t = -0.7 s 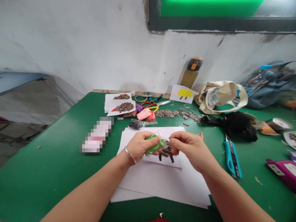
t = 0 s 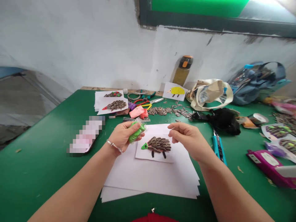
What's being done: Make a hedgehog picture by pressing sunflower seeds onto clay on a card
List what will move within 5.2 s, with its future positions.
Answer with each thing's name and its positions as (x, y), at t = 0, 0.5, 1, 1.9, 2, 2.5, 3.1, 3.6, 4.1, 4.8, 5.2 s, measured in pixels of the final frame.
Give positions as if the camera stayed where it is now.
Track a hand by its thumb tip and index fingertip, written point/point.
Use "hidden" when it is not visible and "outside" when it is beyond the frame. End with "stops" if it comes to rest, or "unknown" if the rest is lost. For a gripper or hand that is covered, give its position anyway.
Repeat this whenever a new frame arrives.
bag of green clay: (136, 131) (138, 132) (140, 132) (142, 135) stops
left hand: (144, 124)/(142, 128) (146, 125)/(143, 128) (145, 125)/(143, 128) (148, 128)/(146, 131) (149, 128)/(146, 131) (148, 129)/(146, 131) (149, 130)/(147, 132) stops
right hand: (170, 131)/(168, 131) (170, 132)/(166, 132) (172, 133)/(168, 134) (171, 140)/(168, 145) (172, 140)/(167, 145) (176, 142)/(173, 148) (172, 140)/(166, 144) (173, 141)/(169, 146) stops

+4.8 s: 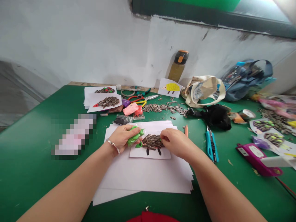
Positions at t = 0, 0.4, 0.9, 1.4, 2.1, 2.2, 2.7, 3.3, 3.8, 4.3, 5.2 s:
bag of green clay: (136, 136) (136, 136) (132, 133) (127, 132) (126, 132) (125, 132) (118, 120) (118, 122) stops
bag of red clay: (139, 112) (139, 112) (139, 112) (139, 112) (139, 112) (139, 112) (136, 116) (141, 109) (144, 133) (143, 135) (145, 132)
card with green-headed seed hedgehog: (151, 144) (151, 144) (151, 144) (148, 144) (147, 149) stops
left hand: (143, 129)/(140, 132) (144, 130)/(141, 132) (139, 126)/(137, 129) (135, 124)/(132, 127) (132, 123)/(133, 128) (131, 122)/(131, 128) (123, 121)/(122, 114) (131, 123)/(130, 111) (148, 141)/(146, 128) (147, 140)/(146, 133) (147, 138)/(146, 128)
right hand: (167, 139)/(165, 143) (167, 139)/(165, 143) (169, 136)/(166, 142) (164, 133)/(159, 131) (135, 125)/(137, 130) (134, 122)/(137, 128) (140, 117)/(136, 117) (146, 108)/(144, 112) (149, 130)/(150, 133) (147, 137)/(150, 140) (153, 131)/(155, 136)

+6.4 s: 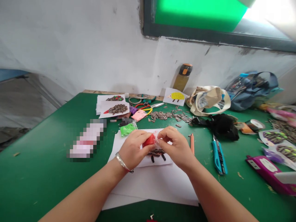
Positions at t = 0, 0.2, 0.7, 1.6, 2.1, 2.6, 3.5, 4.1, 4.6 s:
bag of red clay: (151, 140) (151, 141) (151, 146) (154, 143) (153, 143) (153, 144) (150, 139) (145, 135) (140, 131)
left hand: (156, 144)/(154, 140) (154, 143)/(155, 140) (154, 147)/(155, 146) (155, 144)/(159, 134) (154, 144)/(158, 138) (155, 145)/(158, 137) (151, 141)/(153, 133) (148, 137)/(150, 130) (142, 132)/(143, 130)
right hand: (160, 140)/(159, 140) (158, 140)/(152, 138) (156, 146)/(155, 151) (159, 142)/(158, 147) (159, 142)/(158, 146) (162, 142)/(157, 142) (163, 136)/(160, 139) (165, 135)/(161, 134) (168, 136)/(164, 138)

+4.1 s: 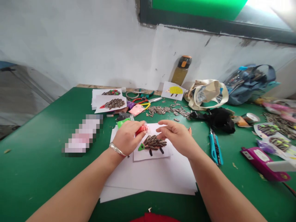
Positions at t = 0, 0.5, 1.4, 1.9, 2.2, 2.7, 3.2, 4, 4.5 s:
bag of red clay: (142, 129) (136, 126) (137, 128) (133, 128) stops
left hand: (145, 131)/(147, 124) (139, 127)/(140, 125) (139, 130)/(141, 121) (152, 146)/(151, 144) stops
right hand: (163, 129)/(158, 128) (165, 130)/(161, 132) (168, 135)/(163, 133) (163, 137)/(159, 140) (161, 137)/(157, 141) (168, 139)/(159, 142) (162, 140)/(157, 143) (168, 139)/(160, 142) (169, 138)/(159, 139)

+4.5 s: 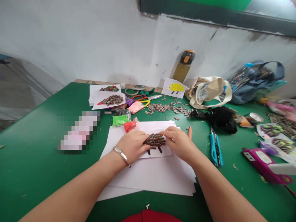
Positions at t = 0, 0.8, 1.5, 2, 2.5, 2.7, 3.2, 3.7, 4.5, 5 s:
bag of red clay: (130, 125) (130, 125) (133, 126) (136, 123) (150, 132) (152, 135) (151, 133) (151, 142) (149, 147) (151, 140)
left hand: (151, 146)/(149, 145) (151, 146)/(148, 145) (139, 129)/(140, 123) (136, 128)/(136, 122) (150, 137)/(153, 129) (151, 139)/(154, 131) (149, 139)/(153, 129) (155, 148)/(159, 138) (158, 149)/(158, 151) (158, 139)/(156, 143)
right hand: (168, 136)/(158, 138) (166, 136)/(159, 140) (166, 135)/(159, 137) (164, 135)/(158, 136) (157, 135)/(157, 133) (156, 137)/(159, 136) (160, 134)/(155, 133) (163, 139)/(155, 140) (159, 146)/(159, 149) (163, 136)/(163, 138)

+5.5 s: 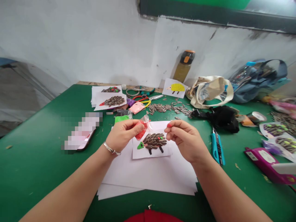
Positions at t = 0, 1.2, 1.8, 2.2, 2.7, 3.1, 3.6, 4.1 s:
bag of red clay: (143, 127) (127, 119) (128, 120) (128, 129) (125, 125) stops
left hand: (146, 125)/(144, 133) (132, 120)/(129, 117) (131, 122)/(128, 117) (133, 120)/(131, 115) (159, 141)/(160, 144) (157, 136)/(157, 141) (148, 130)/(148, 137) (147, 128)/(146, 135)
right hand: (171, 128)/(169, 127) (167, 129)/(164, 124) (166, 129)/(164, 131) (164, 131)/(163, 134) (155, 143)/(147, 143) (158, 137)/(158, 139) (165, 131)/(164, 132) (165, 131)/(166, 137)

